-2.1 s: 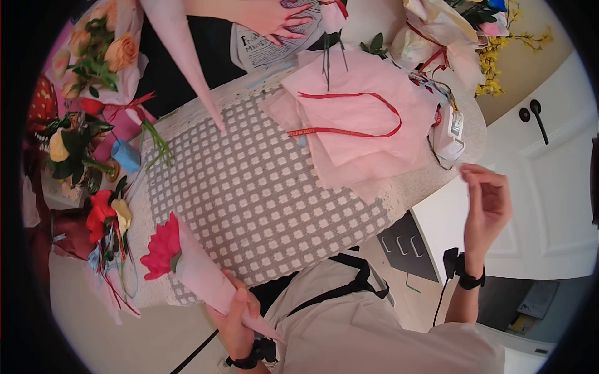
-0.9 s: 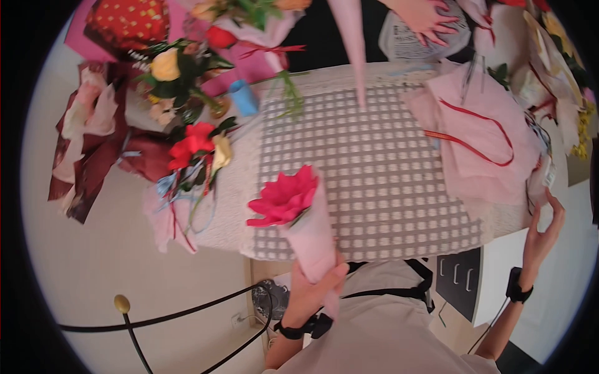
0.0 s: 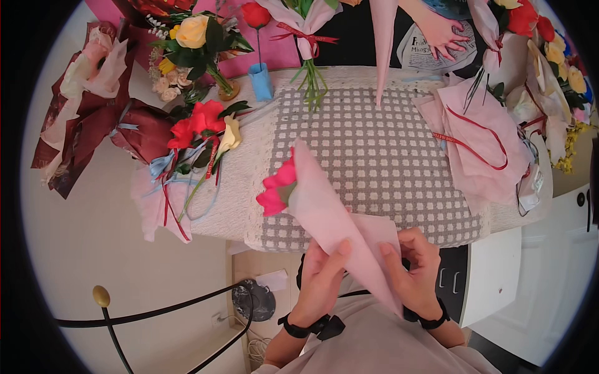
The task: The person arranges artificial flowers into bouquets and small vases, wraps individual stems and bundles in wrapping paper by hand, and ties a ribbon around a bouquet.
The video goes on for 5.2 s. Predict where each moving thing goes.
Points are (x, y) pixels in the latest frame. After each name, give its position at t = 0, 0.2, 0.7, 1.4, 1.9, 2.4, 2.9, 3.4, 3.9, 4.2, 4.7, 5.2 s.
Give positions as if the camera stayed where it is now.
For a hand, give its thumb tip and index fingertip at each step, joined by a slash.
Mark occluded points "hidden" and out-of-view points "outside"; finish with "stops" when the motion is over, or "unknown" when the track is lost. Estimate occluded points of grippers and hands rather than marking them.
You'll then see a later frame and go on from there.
pink artificial flower with green stem: (281, 189) (286, 172) (296, 172) (291, 166) (281, 179) (282, 190) (347, 159) (472, 130) (462, 130) stops
pink wrapping paper sheet: (337, 224) (317, 226) (364, 222) (346, 221) (344, 220) (365, 198) (340, 228) (341, 211) (337, 209) (342, 211) (350, 205) (338, 194)
left hand: (343, 241)/(342, 213) (363, 248)/(332, 210) (351, 226)/(330, 203) (297, 225)/(327, 210) (311, 247)/(341, 236) (349, 266)/(305, 217) (300, 245)/(292, 226) (286, 227)/(274, 212) (290, 232)/(283, 217) (282, 235)/(254, 213) (300, 264)/(304, 249) (273, 252)/(270, 246)
right hand: (380, 249)/(384, 246) (390, 246)/(392, 244) (417, 225)/(420, 221) (342, 263)/(354, 250) (328, 272)/(333, 250) (337, 265)/(347, 249) (406, 230)/(407, 220) (498, 188)/(498, 182) (392, 291)/(380, 256) (398, 269)/(378, 244) (415, 252)/(395, 239) (401, 216)/(401, 213)

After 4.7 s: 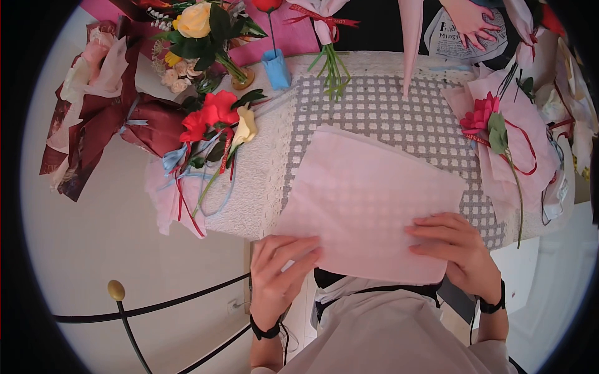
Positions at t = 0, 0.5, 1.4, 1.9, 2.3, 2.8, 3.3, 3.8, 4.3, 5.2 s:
pink wrapping paper sheet: (373, 208) (361, 195) (377, 189) (376, 189) (377, 189) (376, 190) (375, 190) (375, 190) (373, 190) (377, 193)
left hand: (317, 267)/(322, 253) (289, 253)/(285, 247) (303, 229)/(299, 223) (298, 226)/(291, 222) (302, 228)/(295, 224) (301, 228)/(292, 227) (314, 249)/(335, 225) (324, 254)/(334, 227) stops
right hand: (437, 262)/(418, 248) (427, 223)/(426, 219) (442, 222)/(447, 230) (439, 224)/(439, 226) (440, 218)/(444, 228) (440, 220)/(450, 234) (439, 218)/(450, 230) (430, 235)/(437, 223) (365, 267)/(357, 217) (383, 266)/(379, 215)

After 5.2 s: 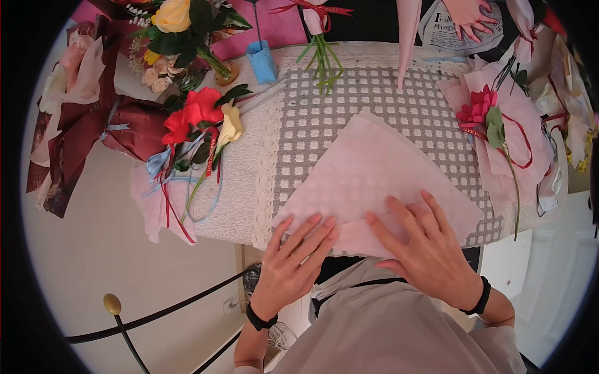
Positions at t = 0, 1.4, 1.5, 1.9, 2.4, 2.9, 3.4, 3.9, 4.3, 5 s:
left hand: (316, 256)/(332, 230) (314, 255)/(325, 231) (313, 255)/(325, 230) (313, 255)/(324, 231) (314, 250)/(325, 228) (304, 236)/(306, 228) (305, 233)/(298, 226) (306, 235)/(301, 227) (308, 232)/(299, 229) (308, 229)/(299, 227)
right hand: (383, 267)/(378, 216) (434, 246)/(412, 214) (436, 251)/(413, 215) (444, 249)/(419, 217) (443, 238)/(429, 213) (457, 219)/(441, 209) (449, 207)/(448, 200) (450, 210)/(448, 205) (450, 213)/(449, 209) (451, 201)/(451, 212)

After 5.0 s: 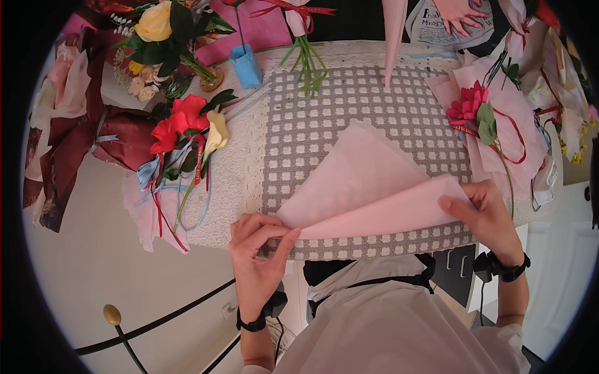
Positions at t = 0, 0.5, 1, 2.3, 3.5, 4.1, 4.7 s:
pink wrapping paper sheet: (369, 190) (370, 192) (370, 191) (369, 191) (374, 218) (372, 210) (377, 204)
left hand: (297, 235)/(288, 233) (294, 234)/(284, 238) (292, 236)/(290, 225) (316, 271)/(306, 227) (293, 257)/(289, 253) (288, 253)/(286, 246) (278, 238)/(264, 243)
right hand: (443, 201)/(443, 212) (442, 202)/(445, 205) (439, 200)/(450, 200) (383, 262)/(406, 190) (453, 238)/(439, 215) (455, 215)/(446, 212) (446, 188)/(440, 185)

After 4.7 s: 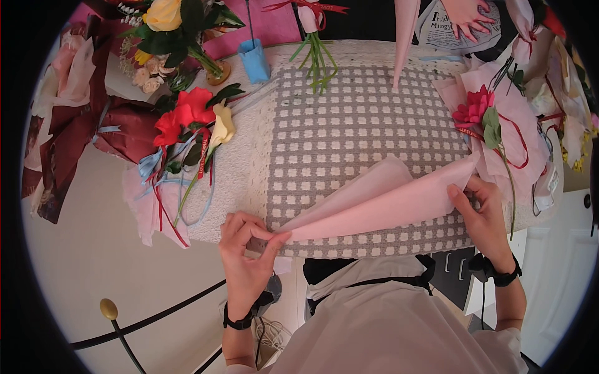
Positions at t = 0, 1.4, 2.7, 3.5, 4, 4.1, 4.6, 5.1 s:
pink wrapping paper sheet: (384, 203) (385, 204) (389, 207) (392, 204) (387, 207) (386, 207) (397, 202) (390, 211)
left hand: (282, 235)/(268, 240) (276, 232)/(269, 233) (280, 254)/(293, 232) (291, 256)/(299, 232) (298, 265)/(290, 232) (295, 261)/(288, 233) (358, 210)/(356, 181) (354, 212)/(369, 196)
right hand: (451, 189)/(445, 186) (454, 192)/(452, 186) (454, 195)/(452, 190) (348, 274)/(343, 219) (382, 265)/(406, 197) (387, 265)/(413, 196) (391, 258)/(420, 192) (413, 202)/(407, 173)

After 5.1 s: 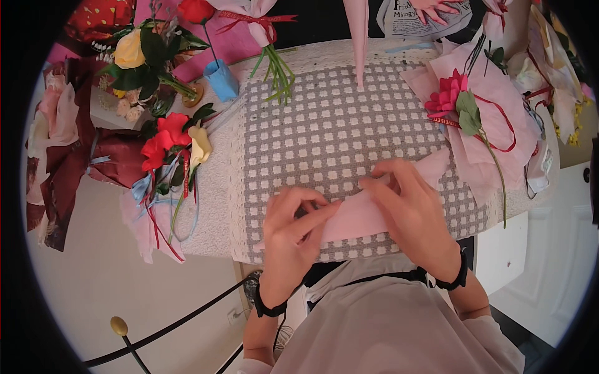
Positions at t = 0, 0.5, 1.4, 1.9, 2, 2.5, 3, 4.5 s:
pink wrapping paper sheet: (360, 213) (365, 214) (361, 213) (359, 215) (367, 210) (382, 202) (382, 202) (396, 196)
left hand: (325, 217)/(336, 200) (293, 250)/(305, 230) (265, 255)/(279, 237) (302, 255)/(313, 225) (341, 253)/(348, 212) (369, 257)/(369, 201) (375, 257)/(371, 200) (374, 247)/(367, 207)
right hand: (384, 202)/(373, 174) (400, 217)/(388, 192) (403, 211)/(395, 189) (410, 217)/(396, 189) (412, 215)/(395, 188) (406, 217)/(407, 176) (396, 222)/(405, 174) (546, 176)/(546, 173)

